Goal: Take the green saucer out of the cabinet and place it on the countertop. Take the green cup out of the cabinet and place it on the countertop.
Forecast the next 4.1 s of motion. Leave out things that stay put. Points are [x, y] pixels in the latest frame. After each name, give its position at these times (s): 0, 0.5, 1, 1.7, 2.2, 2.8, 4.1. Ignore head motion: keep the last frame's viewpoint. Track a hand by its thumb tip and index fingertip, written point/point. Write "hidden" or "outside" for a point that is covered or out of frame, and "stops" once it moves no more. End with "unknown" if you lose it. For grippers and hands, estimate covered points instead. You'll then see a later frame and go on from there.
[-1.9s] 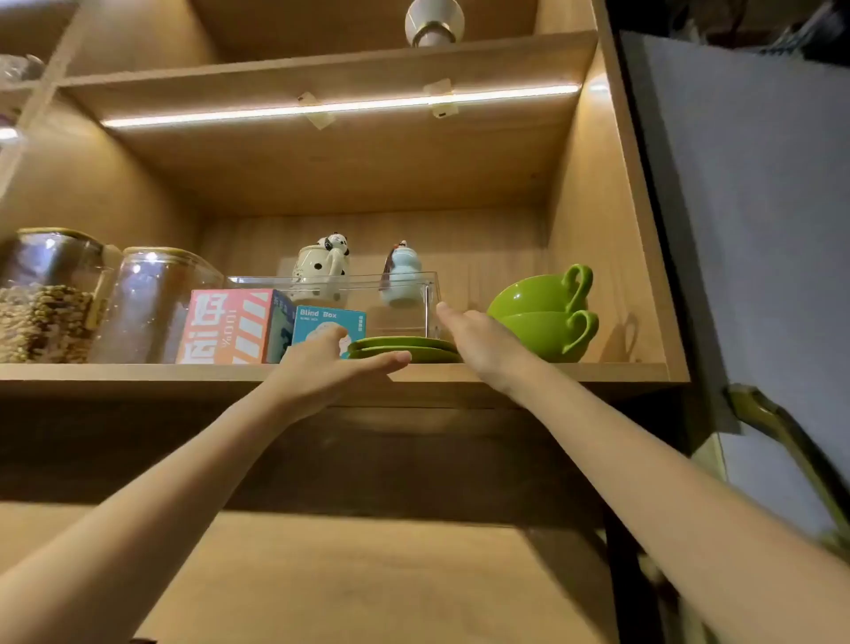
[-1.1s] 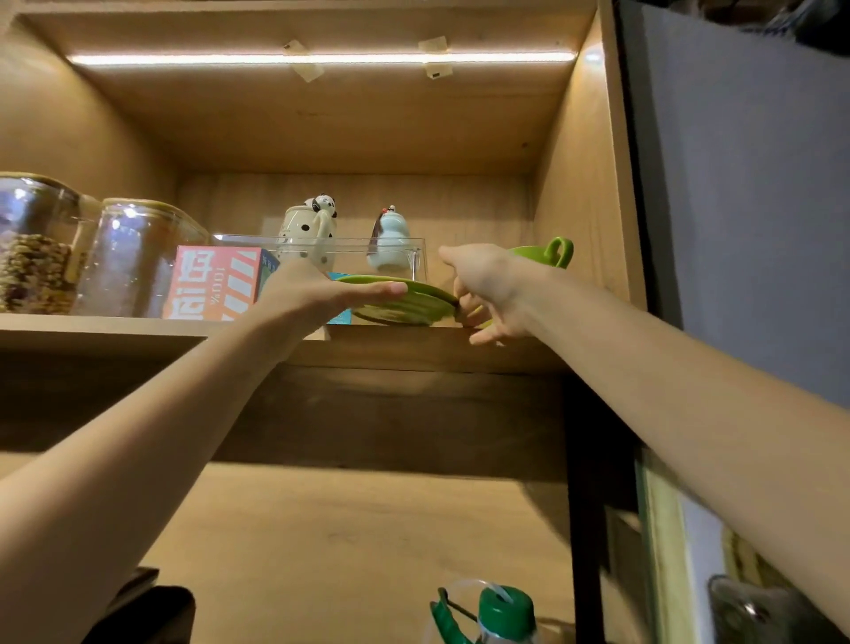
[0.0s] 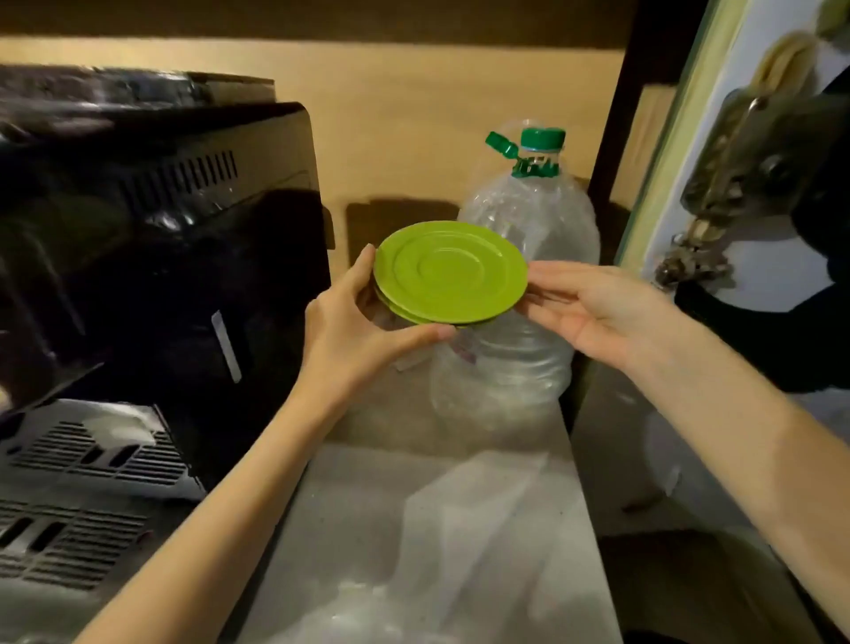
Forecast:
green saucer: [450, 270] [404, 461] [389, 482] [396, 476] stops
green saucer: [432, 316] [404, 472] [390, 493] [392, 485] stops
left hand: [460, 334]/[377, 239] [411, 524]/[366, 443] [395, 541]/[349, 474] [413, 472]/[392, 427] [531, 142]/[534, 178] outside outside
right hand: [518, 275]/[510, 269] [451, 466]/[448, 454] [429, 495]/[430, 487] [440, 451]/[441, 448] [553, 167]/[540, 202] outside outside

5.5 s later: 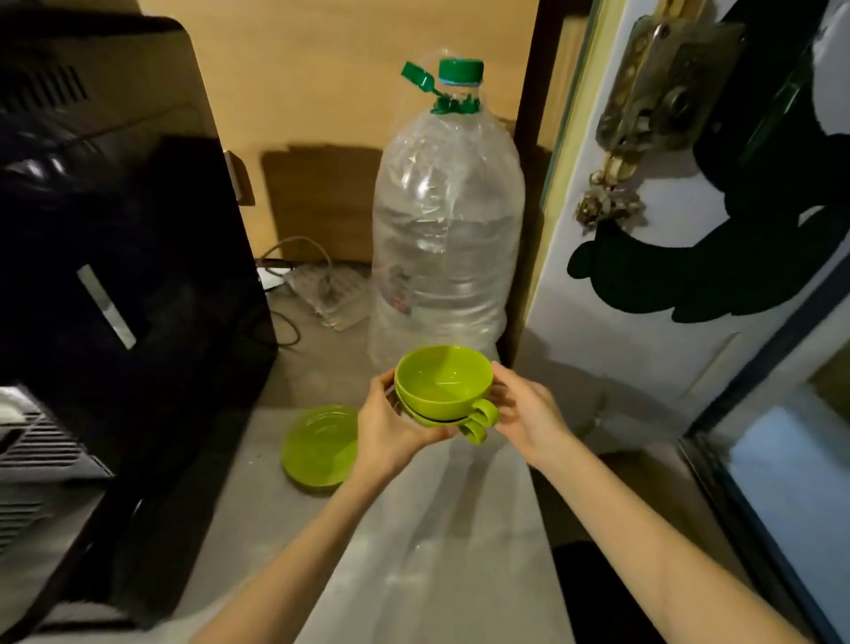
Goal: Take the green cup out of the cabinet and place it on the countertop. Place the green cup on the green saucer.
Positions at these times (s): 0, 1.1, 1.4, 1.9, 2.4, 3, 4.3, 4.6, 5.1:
green saucer: [324, 446] [324, 446] [324, 446] [326, 433] [318, 470] [319, 563] [315, 556] stops
green cup: [444, 380] [433, 424] [429, 423] [429, 423] [429, 423] [429, 423] [429, 423] [433, 422] [407, 398]
green cup: [438, 416] [431, 453] [421, 441] stops
left hand: [464, 435]/[407, 373] [441, 473]/[391, 416] [358, 452]/[315, 410] [358, 475]/[290, 418] [347, 522]/[286, 440] [341, 627]/[278, 527] [400, 419]/[401, 428] [412, 437]/[413, 438] [385, 421]/[381, 402]
right hand: [487, 367]/[476, 374] [470, 415]/[465, 416] [402, 396]/[392, 382] [343, 451]/[360, 418] [343, 481]/[356, 440] [361, 563]/[366, 527] [481, 422]/[484, 428] [465, 441]/[466, 459] [436, 418]/[434, 434]

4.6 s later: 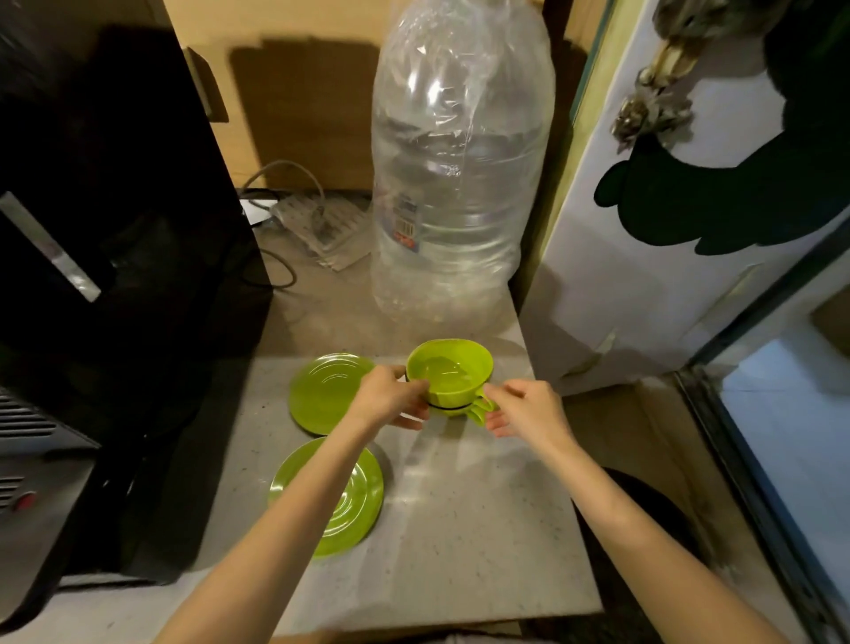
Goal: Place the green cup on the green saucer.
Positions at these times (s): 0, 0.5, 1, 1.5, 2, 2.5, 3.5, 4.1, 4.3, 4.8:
green cup: [449, 369] [422, 345] [329, 363] [329, 374] stops
green cup: [449, 408] [449, 408] [449, 408] [449, 408] [449, 408] [449, 374] [363, 385] [319, 484] stops
left hand: [427, 385]/[427, 385] [398, 369]/[391, 348] [307, 396]/[285, 370] [311, 405]/[284, 380] [327, 376]/[309, 354] [423, 356]/[406, 352] [326, 412]/[327, 378] [286, 521]/[277, 490] [284, 519]/[274, 488] [247, 503]/[247, 493]
right hand: [484, 387]/[486, 406] [455, 366]/[454, 384] [367, 397]/[361, 402] [364, 406]/[364, 422] [392, 387]/[388, 384] [493, 387]/[489, 383] [421, 406]/[414, 412] [377, 485]/[368, 489] [375, 486]/[369, 482] [391, 456]/[385, 463]

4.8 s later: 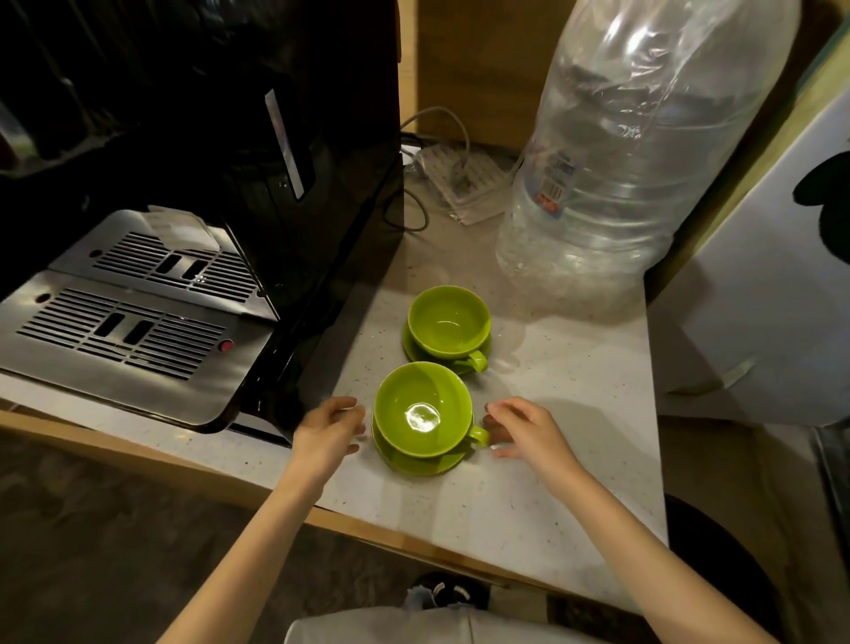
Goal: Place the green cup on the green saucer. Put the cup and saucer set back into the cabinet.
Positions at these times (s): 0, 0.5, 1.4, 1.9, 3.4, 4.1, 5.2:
green saucer: [422, 459] [423, 462] [547, 296] outside hidden hidden hidden
green cup: [422, 410] [424, 411] [574, 219] outside hidden hidden hidden
left hand: [360, 406]/[359, 399] [390, 445]/[384, 432] [499, 265]/[517, 235] outside unknown
right hand: [489, 407]/[481, 411] [475, 427]/[466, 420] [629, 289]/[626, 277] outside unknown

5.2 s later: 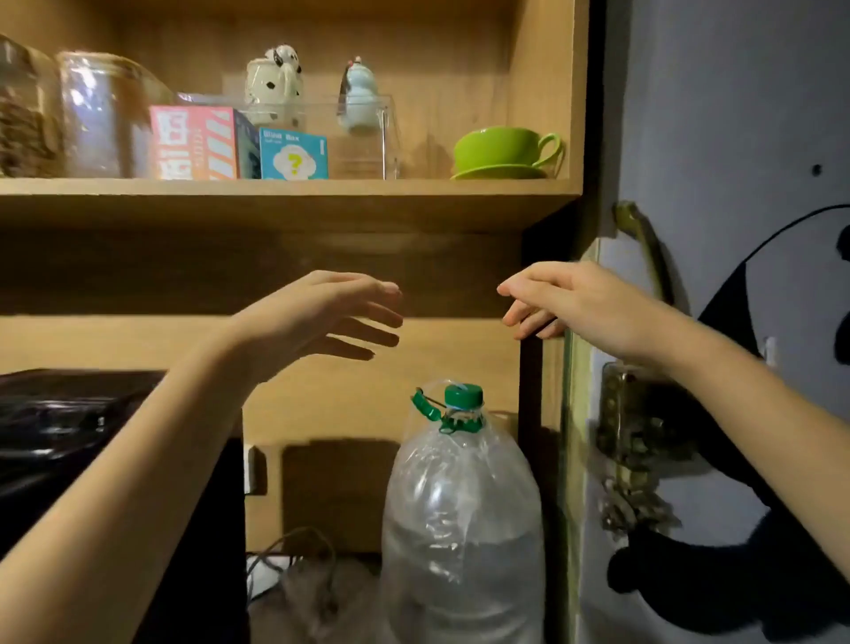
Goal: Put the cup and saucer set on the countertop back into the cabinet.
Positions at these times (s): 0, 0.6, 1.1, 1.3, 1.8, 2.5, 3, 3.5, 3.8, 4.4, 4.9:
green saucer: outside outside outside outside outside [387, 542] [410, 212] [401, 130] [392, 154] [397, 167] [395, 167]
green cup: outside outside outside outside outside [391, 486] [402, 172] [394, 90] [387, 123] [390, 137] [389, 143]
left hand: [404, 292]/[413, 297] outside outside outside outside [341, 519]/[355, 525] [350, 203]/[362, 213] [354, 124]/[362, 125] [352, 149]/[353, 146] [333, 134]/[330, 143] [402, 219]/[379, 161]
right hand: [506, 278]/[489, 297] outside outside outside outside [458, 512]/[444, 511] [475, 226]/[465, 224] [450, 134]/[446, 134] [436, 155]/[424, 159] [461, 152]/[451, 149] [425, 208]/[425, 163]

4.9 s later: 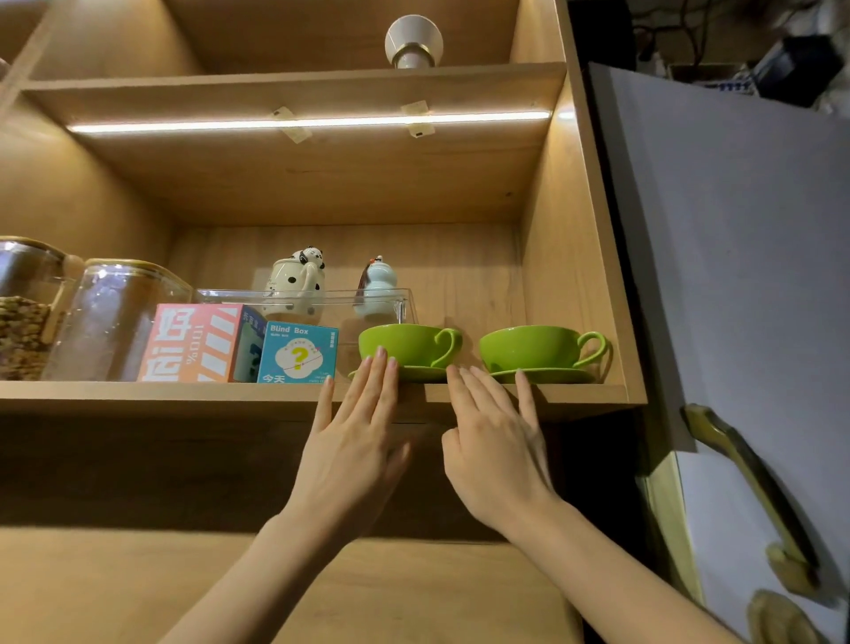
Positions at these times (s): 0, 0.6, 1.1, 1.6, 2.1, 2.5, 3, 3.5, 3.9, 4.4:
green saucer: [542, 376] [542, 376] [542, 376] [566, 363] [561, 374] [560, 375] [561, 375] [518, 378] stops
green saucer: [409, 373] [408, 374] [420, 372] [420, 372] [420, 372] [420, 372] [420, 372] [401, 375] [386, 375] [378, 374]
green cup: [404, 344] [405, 346] [406, 347] [406, 347] [406, 347] [406, 347] [406, 347] [401, 346] [396, 346] [383, 344]
left hand: [416, 435]/[390, 363] [427, 448]/[390, 379] [438, 417]/[412, 336] [548, 408]/[519, 337] [531, 403]/[502, 345] [529, 410]/[512, 345] [532, 429]/[519, 344] [371, 391]/[355, 345] [365, 400]/[362, 349] [360, 397]/[364, 347]
right hand: [447, 423]/[445, 365] [450, 420]/[443, 351] [554, 398]/[531, 336] [560, 412]/[538, 337] [561, 414]/[542, 340] [568, 415]/[550, 345] [565, 420]/[556, 348] [449, 441]/[428, 380] [406, 430]/[397, 350] [402, 430]/[389, 348]

